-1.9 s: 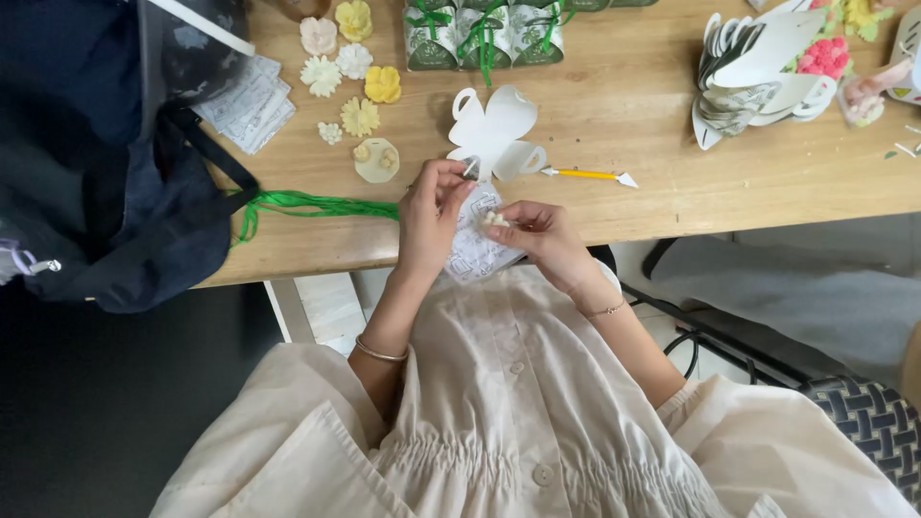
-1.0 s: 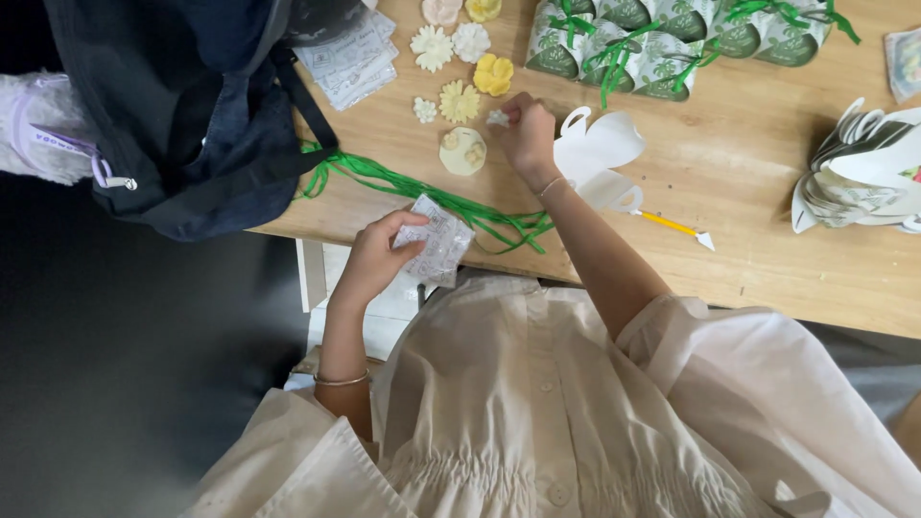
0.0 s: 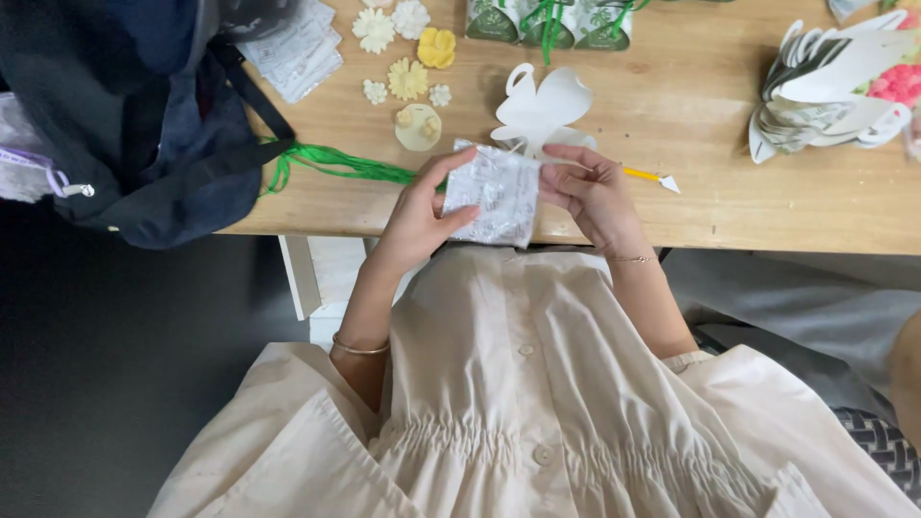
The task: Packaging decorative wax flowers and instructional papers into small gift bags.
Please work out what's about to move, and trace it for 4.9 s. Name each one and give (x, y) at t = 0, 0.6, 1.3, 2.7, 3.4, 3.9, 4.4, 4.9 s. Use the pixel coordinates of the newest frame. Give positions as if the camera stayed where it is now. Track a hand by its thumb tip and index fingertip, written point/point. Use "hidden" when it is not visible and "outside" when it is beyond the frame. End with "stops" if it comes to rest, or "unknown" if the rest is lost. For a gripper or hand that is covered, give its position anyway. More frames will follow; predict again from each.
small clear bag with printed paper: (492, 197) (499, 224) (425, 186) (326, 31) stops
white unfolded petal-shaped gift box: (543, 112) (543, 112) (543, 112) (546, 110) (812, 95) outside outside hidden
yellow sculpting tool with white tips: (642, 174) (642, 174) (642, 174) (642, 174) (642, 174) (642, 174) (642, 174) (701, 142)
left hand: (477, 211)/(474, 152) (516, 220)/(503, 139) (419, 192)/(413, 165) (325, 75)/(256, 65) (547, 199)/(547, 185) (560, 192)/(561, 184) (568, 204)/(553, 197) (525, 199)/(537, 164)
right hand: (553, 175)/(546, 158) (513, 197)/(510, 203) (448, 141)/(440, 150) (518, 195)/(549, 138) (734, 153)/(744, 105) (856, 97)/(858, 102) (766, 133)/(776, 131) (702, 158)/(704, 144)

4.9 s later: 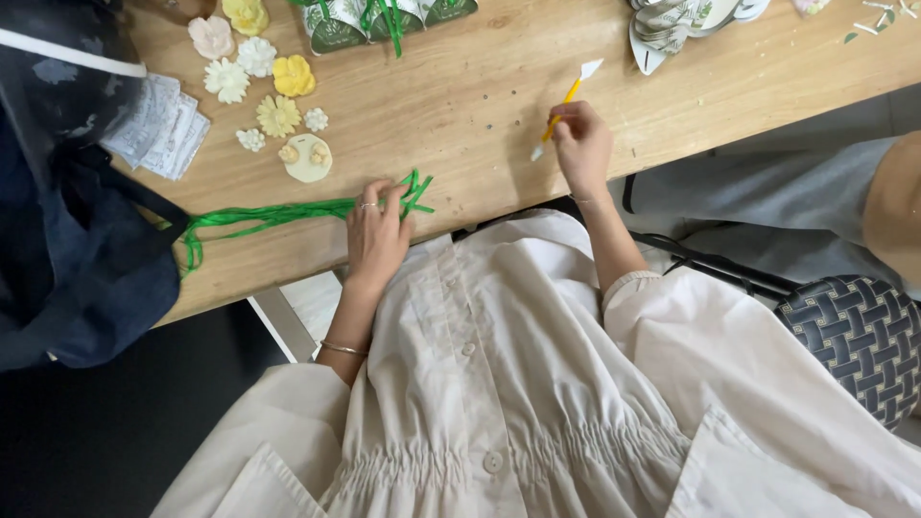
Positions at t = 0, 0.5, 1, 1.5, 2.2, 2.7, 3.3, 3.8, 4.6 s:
yellow sculpting tool with white tips: (566, 104) (576, 177) (562, 170) (581, 153) (533, 160) (536, 158) (654, 164) (561, 188) (524, 189)
left hand: (404, 222)/(399, 187) (463, 206)/(452, 186) (466, 208)/(454, 188) (464, 209)/(450, 191) (464, 209)/(450, 191) (465, 208)/(454, 189) (462, 205)/(450, 187) (462, 202)/(448, 183) (455, 206)/(443, 189)
right hand: (560, 123)/(557, 111) (578, 184)/(579, 176) (560, 175)/(561, 166) (581, 157)/(582, 150) (535, 165)/(530, 157) (543, 164)/(537, 153) (660, 170)/(665, 161) (568, 191)/(569, 180) (520, 194)/(520, 185)

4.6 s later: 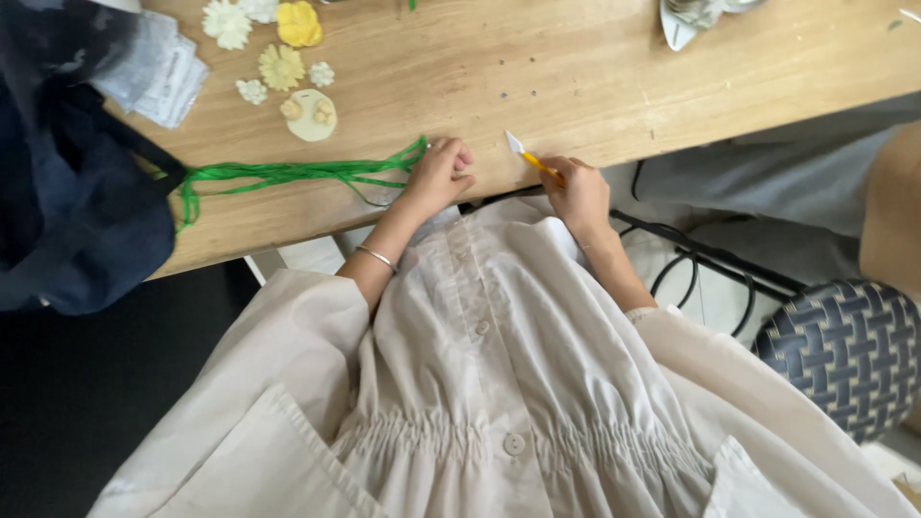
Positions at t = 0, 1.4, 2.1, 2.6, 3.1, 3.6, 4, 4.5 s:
small clear bag with printed paper: (155, 69) (155, 64) (184, 98) (510, 163) (500, 197) (511, 201) stops
yellow sculpting tool with white tips: (543, 167) (538, 182) (553, 160) (554, 119) (543, 131) (542, 98) (543, 92) (540, 114)
left hand: (473, 179)/(462, 161) (178, 87)/(149, 77) (195, 145)/(188, 139) (467, 149)/(460, 120) (499, 208)/(508, 199) (506, 195)/(519, 193) (498, 196)/(508, 195) (503, 190)/(515, 185)
right hand: (543, 170)/(543, 161) (539, 188)/(539, 177) (547, 165)/(557, 159) (527, 147)/(530, 144) (545, 131)/(545, 130) (548, 94)/(546, 94) (546, 82)/(545, 85) (541, 114)/(536, 117)

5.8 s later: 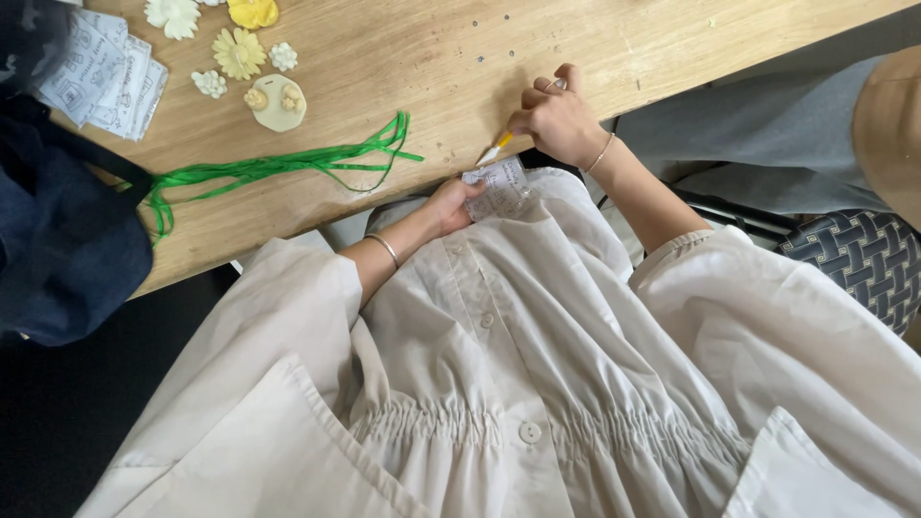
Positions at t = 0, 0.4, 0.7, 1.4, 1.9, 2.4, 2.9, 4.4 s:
small clear bag with printed paper: (495, 189) (498, 188) (497, 190) (478, 156) (451, 145) (394, 171) (400, 257) (732, 7)
yellow sculpting tool with white tips: (514, 129) (537, 125) (536, 134) (542, 106) (545, 107) (513, 105) (429, 164) (896, 63)
left hand: (485, 182)/(497, 174) (484, 181)/(493, 170) (484, 183)/(491, 169) (459, 146)/(470, 130) (432, 134)/(448, 109) (375, 169)/(379, 145) (390, 249)/(395, 237) outside
right hand: (528, 124)/(515, 134) (543, 124)/(538, 127) (547, 134)/(539, 133) (546, 107)/(543, 106) (547, 107)/(545, 99) (520, 115)/(516, 98) (440, 167)/(420, 160) (888, 69)/(894, 46)

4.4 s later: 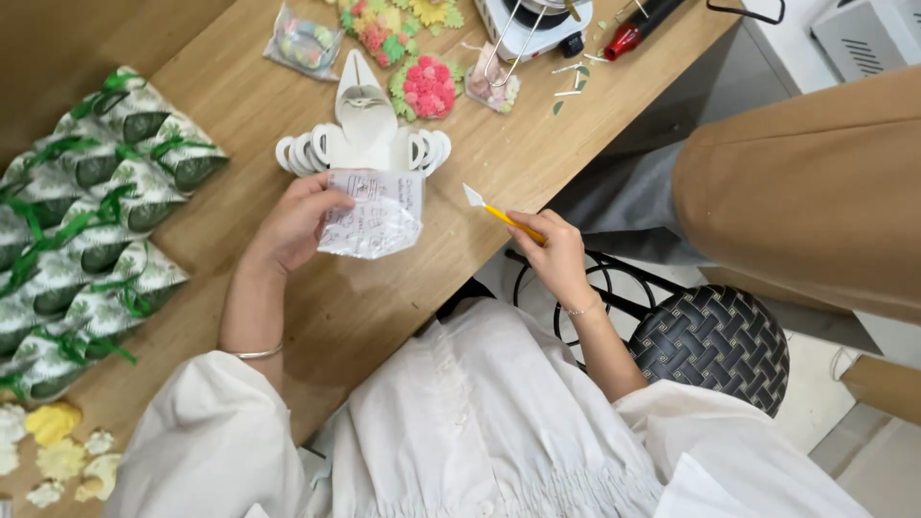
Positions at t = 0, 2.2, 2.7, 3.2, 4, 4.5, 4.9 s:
small clear bag with printed paper: (371, 213) (839, 6) (797, 21) outside (394, 193) (161, 377) (48, 484)
yellow sculpting tool with white tips: (515, 224) (865, 38) (811, 42) (829, 29) (441, 161) (223, 274) (102, 351)
right hand: (511, 230)/(510, 212) (851, 37)/(848, 40) (815, 40)/(821, 39) (793, 24)/(789, 38) (422, 182)/(425, 185) (219, 307)/(221, 306) (112, 379)/(132, 378)

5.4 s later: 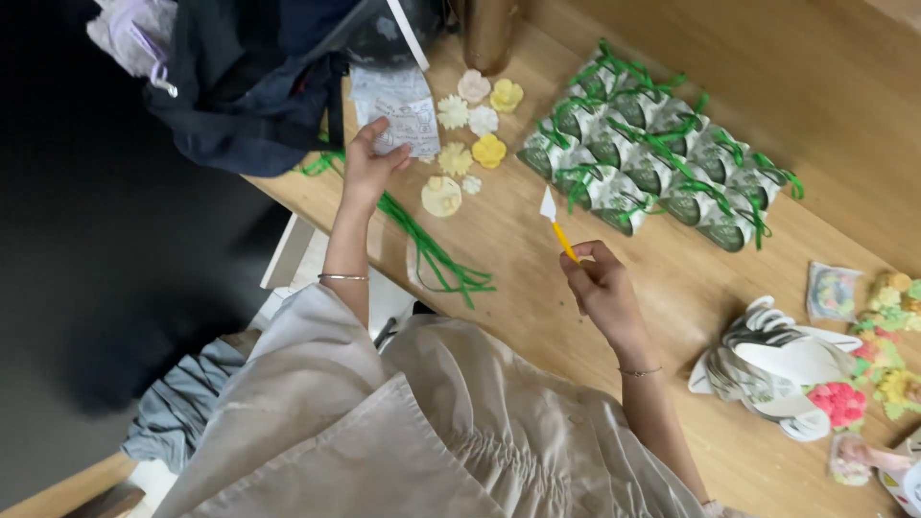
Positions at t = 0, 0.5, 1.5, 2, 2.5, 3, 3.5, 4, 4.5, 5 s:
small clear bag with printed paper: (399, 115) (421, 129) (427, 141) (432, 138) (429, 139) (442, 139) stops
yellow sculpting tool with white tips: (566, 246) (537, 229) (567, 225) (608, 242) (622, 246) (666, 355) (620, 326) (583, 326) (603, 322) (603, 322)
left hand: (409, 147)/(392, 117) (412, 130)/(395, 99) (422, 121)/(400, 99) (418, 117)/(417, 136) (442, 158)/(430, 177) (584, 221)/(575, 186) (572, 268)/(564, 234) (547, 311)/(549, 287) (548, 304)/(555, 287) (562, 302)/(570, 289)
right hand: (568, 258)/(571, 259) (532, 238)/(535, 240) (563, 231)/(563, 235) (604, 247)/(604, 252) (620, 255)/(620, 261) (663, 358)/(660, 363) (618, 340)/(624, 339) (589, 338)/(596, 336) (662, 298)/(678, 291) (695, 215)/(705, 214)

